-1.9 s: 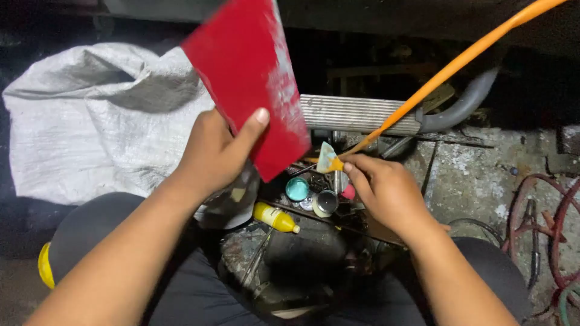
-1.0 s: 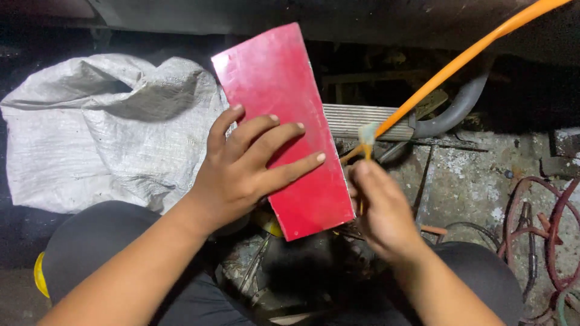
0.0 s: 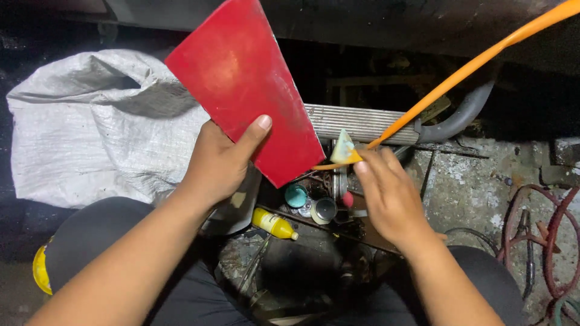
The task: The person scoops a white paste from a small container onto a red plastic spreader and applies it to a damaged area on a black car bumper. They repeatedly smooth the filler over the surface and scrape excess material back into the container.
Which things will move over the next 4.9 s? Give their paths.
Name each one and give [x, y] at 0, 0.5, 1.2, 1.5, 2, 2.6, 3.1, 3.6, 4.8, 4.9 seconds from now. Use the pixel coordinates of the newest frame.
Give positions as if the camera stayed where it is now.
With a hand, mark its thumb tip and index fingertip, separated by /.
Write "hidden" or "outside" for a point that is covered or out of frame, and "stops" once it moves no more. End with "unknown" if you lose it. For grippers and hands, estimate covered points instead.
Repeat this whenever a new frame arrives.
red plastic spreader: [246, 91] [298, 125] [273, 60] outside outside outside outside outside [293, 159] [294, 165]
small yellow scraper: [351, 154] [341, 155] [414, 43] outside outside outside outside outside [305, 141] [302, 145]
left hand: [274, 119]/[270, 110] [307, 159]/[301, 167] [278, 79]/[279, 91] outside outside outside outside [372, 1]/outside [311, 152]/[310, 139] [307, 155]/[304, 142]
right hand: [363, 161]/[351, 156] [342, 164]/[338, 156] [410, 80]/[425, 31] outside [418, 12]/outside outside outside [449, 38]/outside [314, 173]/[316, 147] [308, 182]/[310, 155]

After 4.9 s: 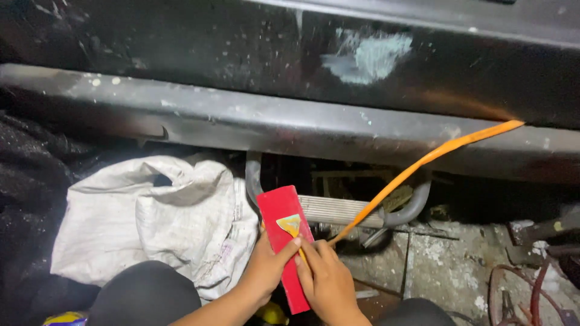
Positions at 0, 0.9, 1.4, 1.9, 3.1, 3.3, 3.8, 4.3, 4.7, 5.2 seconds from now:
red plastic spreader: [286, 246] [268, 220] [285, 256] [273, 291] [270, 284] stops
small yellow scraper: [293, 230] [270, 223] [290, 256] [277, 285] [273, 281] stops
round white lid with dark underside: hidden [299, 278] [313, 286] [311, 291] [288, 282] [289, 282] [287, 285] [289, 277] stops
left hand: [297, 238]/[295, 228] [271, 226]/[266, 213] [289, 259]/[290, 243] [278, 290]/[273, 275] [272, 285]/[267, 271] [273, 286]/[268, 273] [274, 285]/[270, 273] [274, 284]/[270, 273] [273, 283]/[267, 270] [274, 284]/[265, 270]

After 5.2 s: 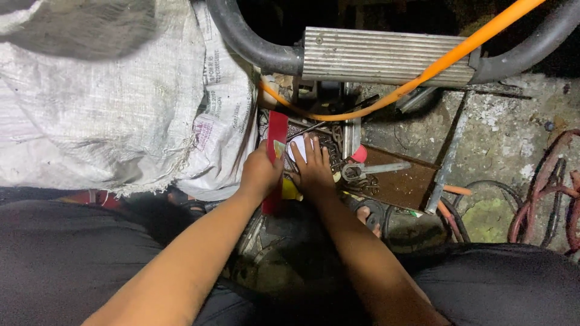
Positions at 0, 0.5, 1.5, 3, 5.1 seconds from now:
red plastic spreader: [275, 160] [275, 160] [271, 154] [50, 55] [192, 131]
small yellow scraper: [279, 153] [279, 152] [274, 146] [84, 77] [201, 132]
left hand: [280, 160]/[269, 143] [279, 158]/[271, 144] [275, 149]/[269, 137] [64, 91]/[63, 19] [183, 140]/[195, 90]
right hand: [290, 174]/[292, 142] [291, 176]/[292, 142] [280, 168]/[284, 137] outside outside/[577, 184]

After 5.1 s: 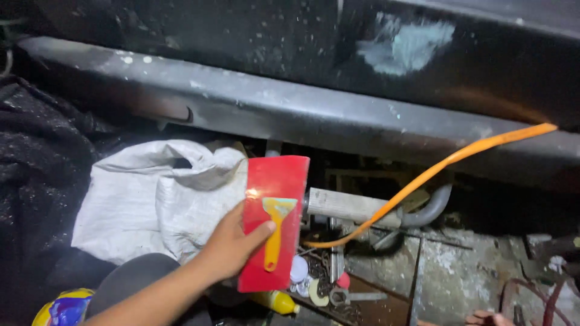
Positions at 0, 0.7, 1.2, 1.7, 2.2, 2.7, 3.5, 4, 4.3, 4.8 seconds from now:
red plastic spreader: [273, 222] [310, 233] [309, 224] [299, 213] [279, 204] [304, 230] [297, 198] [304, 204] [317, 218] [294, 201]
small yellow scraper: [276, 223] [315, 231] [315, 225] [322, 230] [337, 229] [333, 219] [349, 207] [336, 215] [349, 208] [341, 214]
left hand: [273, 223]/[275, 206] [312, 236]/[308, 221] [314, 227]/[317, 225] [303, 231]/[305, 252] [283, 220]/[291, 219] [306, 251]/[297, 262] [291, 193]/[300, 193] [310, 219]/[305, 228] [321, 232]/[315, 241] [289, 192]/[295, 190]
right hand: [528, 314]/[510, 311] [332, 300]/[341, 293] [323, 260]/[331, 254] [312, 240]/[324, 250] [342, 238]/[331, 238] [340, 227]/[328, 228] [358, 216]/[351, 198] [344, 220]/[336, 218] [357, 213]/[344, 215] [349, 224]/[344, 203]

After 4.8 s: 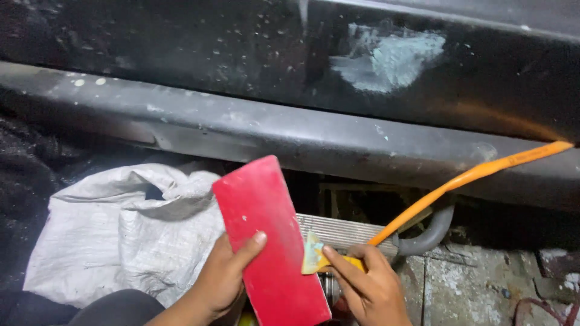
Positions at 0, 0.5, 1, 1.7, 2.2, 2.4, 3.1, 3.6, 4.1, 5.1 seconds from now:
red plastic spreader: [270, 243] [257, 226] [288, 255] [296, 245] [275, 227] [265, 219] [285, 246] [289, 264] [296, 276] [300, 268]
small yellow scraper: [324, 258] [325, 254] [366, 231] [370, 251] [344, 244] [331, 247] [321, 253] [318, 258] [352, 250] [325, 255]
left hand: [263, 234]/[272, 228] [266, 245]/[270, 237] [290, 319]/[307, 280] [261, 237]/[288, 240] [277, 251]/[275, 266] [272, 246]/[268, 267] [288, 267]/[297, 273] [297, 286]/[306, 275] [295, 293]/[292, 305] [302, 288]/[296, 295]
right hand: [334, 269]/[327, 246] [336, 260]/[325, 259] [362, 255]/[353, 252] [331, 276]/[356, 276] [354, 252]/[354, 270] [337, 258]/[345, 275] [322, 264]/[333, 281] [318, 269]/[327, 283] [357, 261]/[363, 284] [330, 262]/[336, 284]

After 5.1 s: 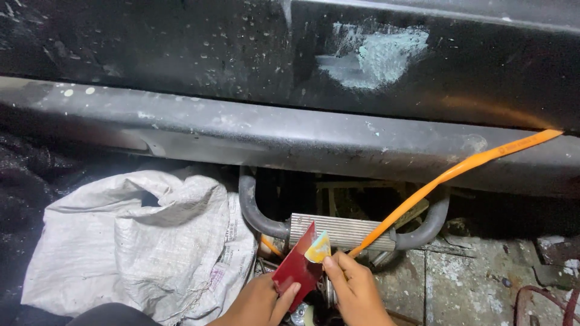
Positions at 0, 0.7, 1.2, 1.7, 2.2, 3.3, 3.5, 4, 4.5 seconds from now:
red plastic spreader: [297, 267] [288, 262] [269, 249] [287, 237] [306, 248] [254, 233] [242, 213] [277, 260] [263, 233]
small yellow scraper: [322, 253] [340, 247] [312, 254] [316, 244] [314, 260] [318, 247] [338, 235] [318, 269] [332, 257]
left hand: [299, 286]/[294, 294] [280, 259]/[289, 251] [247, 233]/[261, 221] [280, 264]/[287, 229] [284, 278]/[303, 236] [235, 219]/[251, 208] [241, 225]/[251, 240] [272, 252]/[289, 248] [260, 243]/[276, 241]
right hand: [327, 259]/[333, 281] [345, 258]/[348, 250] [322, 264]/[310, 247] [328, 254]/[319, 244] [320, 260]/[307, 263] [338, 260]/[317, 241] [348, 247]/[341, 231] [323, 267]/[324, 275] [341, 254]/[338, 265]

